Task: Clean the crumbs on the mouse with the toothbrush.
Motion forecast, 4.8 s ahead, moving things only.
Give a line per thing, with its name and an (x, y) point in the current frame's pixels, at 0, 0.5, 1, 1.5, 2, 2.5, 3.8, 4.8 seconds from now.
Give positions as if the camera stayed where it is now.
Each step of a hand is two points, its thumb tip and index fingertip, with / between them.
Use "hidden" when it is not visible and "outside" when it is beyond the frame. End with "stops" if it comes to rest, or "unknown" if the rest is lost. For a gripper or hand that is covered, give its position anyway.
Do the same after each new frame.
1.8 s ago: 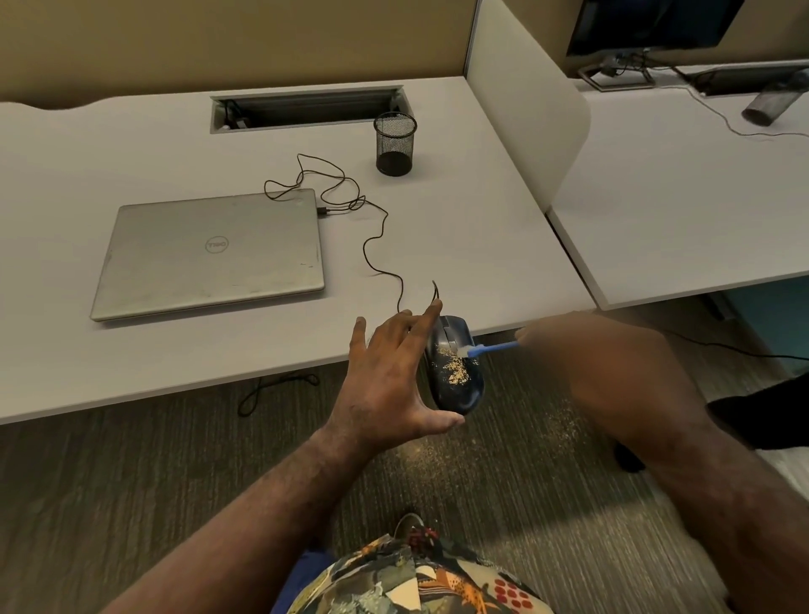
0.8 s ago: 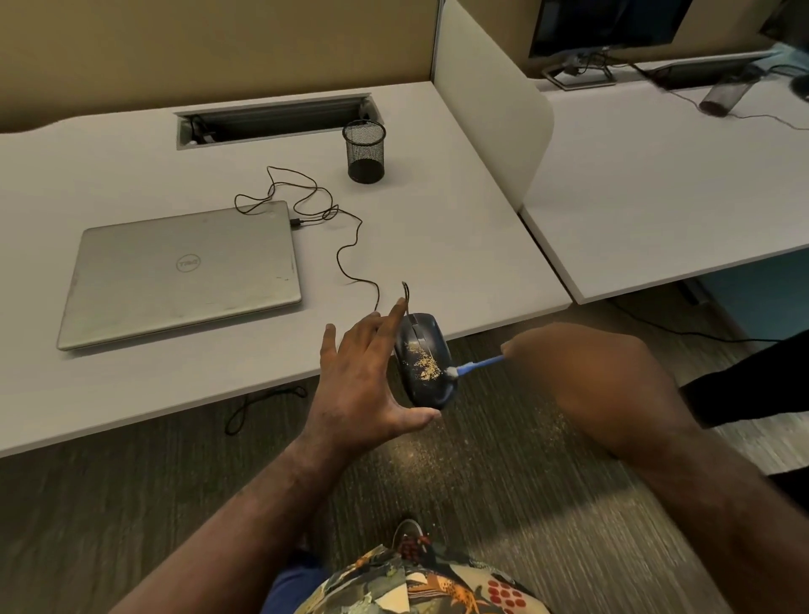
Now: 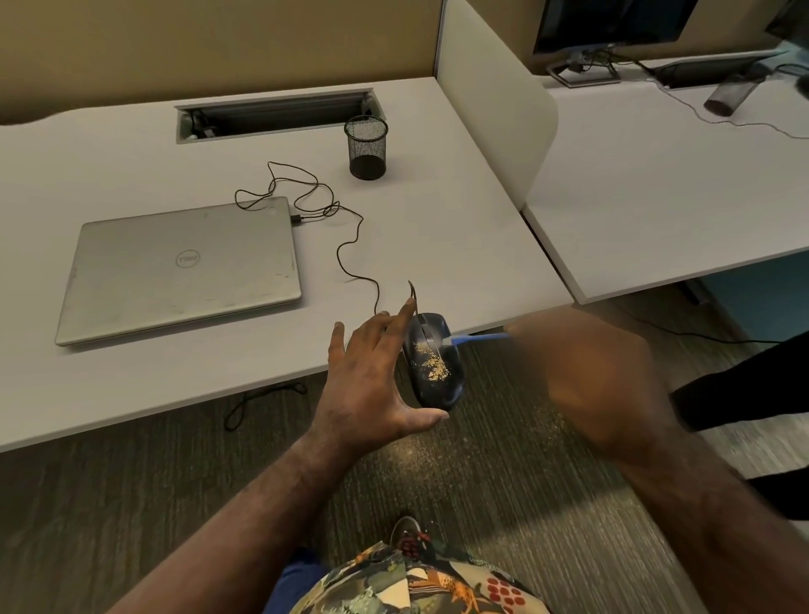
blue toothbrush: (480, 338) (485, 374) (464, 390) (484, 371) (488, 369) (492, 356) (478, 364) (477, 339)
left hand: (449, 414)/(407, 295) (441, 411)/(395, 295) (442, 413)/(394, 298) (440, 413)/(394, 301) (441, 415)/(396, 301) (439, 414)/(395, 301) (441, 412)/(393, 296) (438, 416)/(389, 301)
right hand: (530, 345)/(516, 327) (537, 375)/(516, 359) (510, 390)/(496, 374) (519, 374)/(512, 351) (520, 372)/(512, 351) (527, 366)/(517, 342) (531, 374)/(513, 351) (534, 343)/(510, 329)

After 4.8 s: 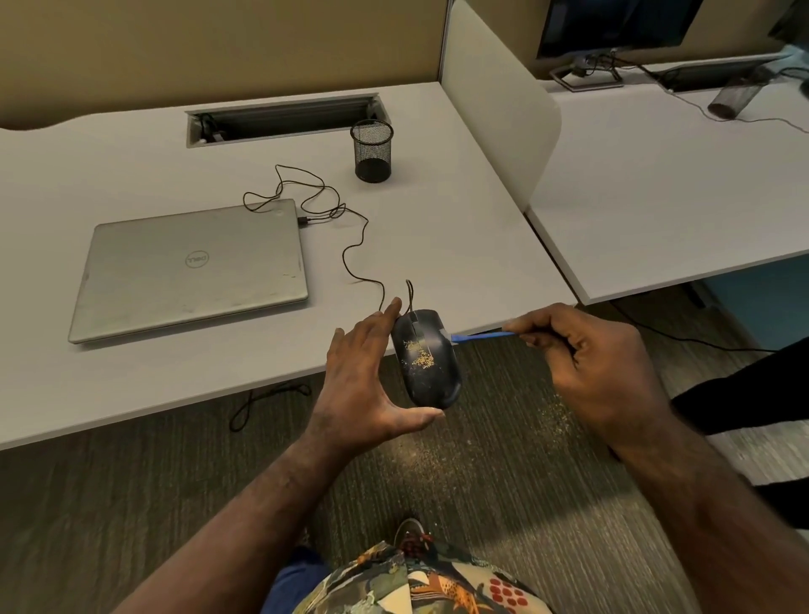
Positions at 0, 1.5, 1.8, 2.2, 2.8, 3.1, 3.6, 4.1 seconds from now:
black wired mouse: (427, 358) (443, 364) stops
blue toothbrush: (482, 335) (468, 334) (456, 342) (444, 340) (448, 362) (444, 361) (467, 357) (476, 358)
left hand: (443, 412)/(395, 299) (457, 418)/(418, 298) stops
right hand: (537, 340)/(514, 325) (516, 349)/(495, 320) (508, 352)/(478, 327) (492, 353)/(461, 329) (501, 366)/(470, 353) (498, 368)/(465, 359) (522, 360)/(493, 351) (530, 358)/(498, 350)

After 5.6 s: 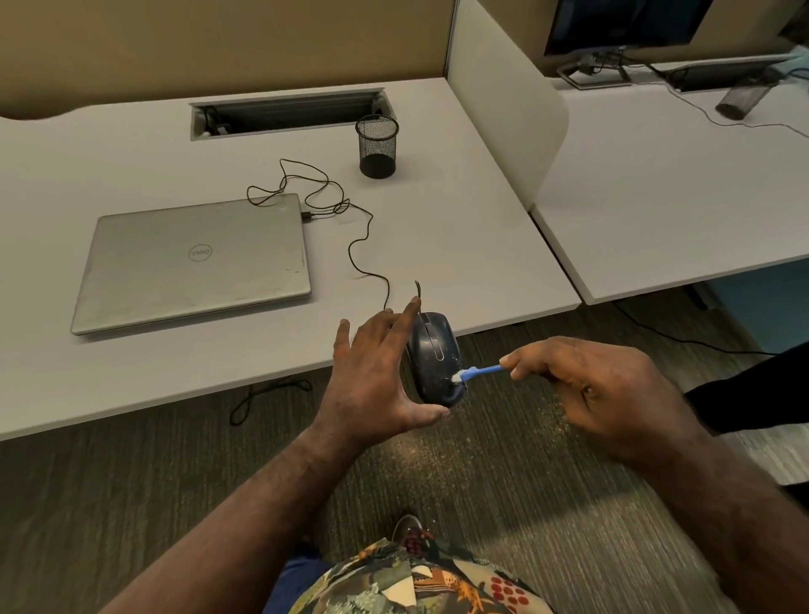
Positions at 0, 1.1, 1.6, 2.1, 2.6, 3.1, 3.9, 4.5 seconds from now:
blue toothbrush: (484, 371) (488, 350) (466, 376) (492, 372) (506, 349) (465, 354) (452, 361) (477, 358)
right hand: (542, 375)/(512, 370) (544, 357)/(516, 345) (517, 380)/(500, 362) (541, 381)/(526, 357) (549, 359)/(533, 337) (516, 363)/(487, 344) (505, 373)/(478, 360) (528, 362)/(504, 356)

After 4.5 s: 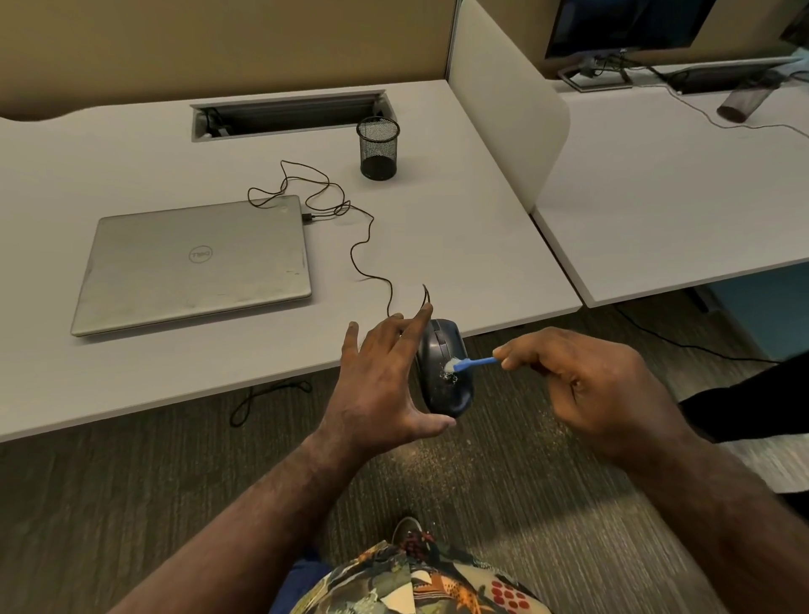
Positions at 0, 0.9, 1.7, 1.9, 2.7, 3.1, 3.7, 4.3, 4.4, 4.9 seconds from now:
blue toothbrush: (478, 362) (466, 361) (490, 372) (477, 371) (518, 355) (499, 384) (467, 376) (498, 347) (505, 324) (468, 337)
right hand: (529, 366)/(505, 360) (522, 375)/(494, 362) (550, 371)/(515, 364) (534, 376)/(507, 369) (560, 362)/(549, 343) (558, 389)/(528, 372) (516, 379)/(502, 360) (545, 357)/(526, 337) (552, 334)/(536, 315) (523, 335)/(495, 321)

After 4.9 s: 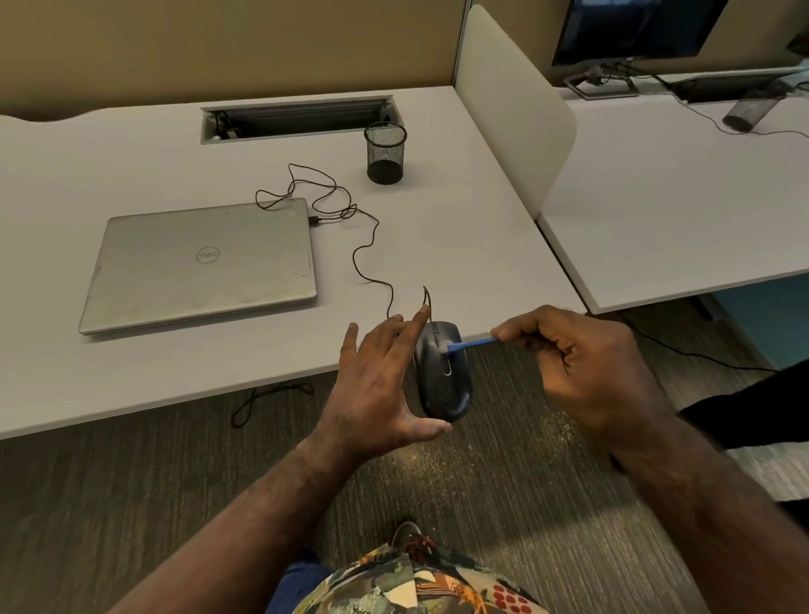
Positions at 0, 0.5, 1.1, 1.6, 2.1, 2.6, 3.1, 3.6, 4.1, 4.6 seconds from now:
black wired mouse: (444, 370) (445, 365) (449, 363) (448, 362) (446, 359) (444, 357) (447, 358) (441, 355) (434, 337) (396, 237)
blue toothbrush: (474, 342) (485, 350) (449, 356) (474, 356) (483, 356) (488, 352) (491, 342) (498, 347) (540, 340) (565, 327)
left hand: (454, 426)/(420, 304) (455, 420)/(423, 301) (458, 418)/(427, 298) (459, 416)/(426, 297) (458, 413)/(421, 295) (456, 412)/(419, 293) (458, 411)/(423, 292) (453, 409)/(417, 291) (446, 389)/(410, 275) (407, 279)/(371, 190)
right hand: (529, 341)/(502, 326) (549, 347)/(516, 334) (501, 370)/(472, 355) (527, 372)/(496, 355) (537, 369)/(509, 353) (545, 360)/(515, 346) (545, 349)/(519, 336) (555, 351)/(526, 337) (592, 343)/(575, 325) (620, 332)/(601, 315)

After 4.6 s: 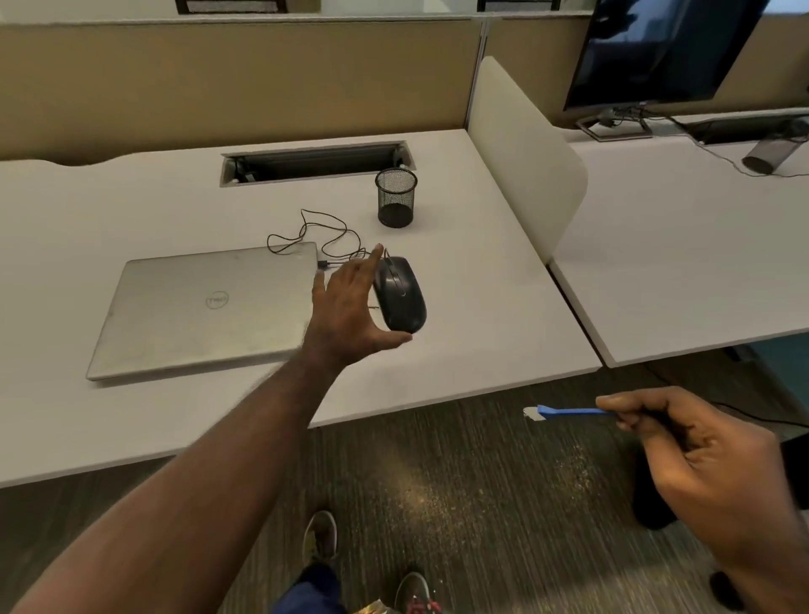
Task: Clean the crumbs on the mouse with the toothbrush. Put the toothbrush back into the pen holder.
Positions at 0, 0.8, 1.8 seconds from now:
black wired mouse: (399, 295) (401, 335) (392, 334)
blue toothbrush: (573, 411) (538, 375) (516, 321)
left hand: (410, 337)/(376, 247) (406, 370)/(391, 301) (360, 333)/(349, 302)
right hand: (633, 421)/(612, 404) (595, 376)/(582, 366) (553, 320)/(553, 314)

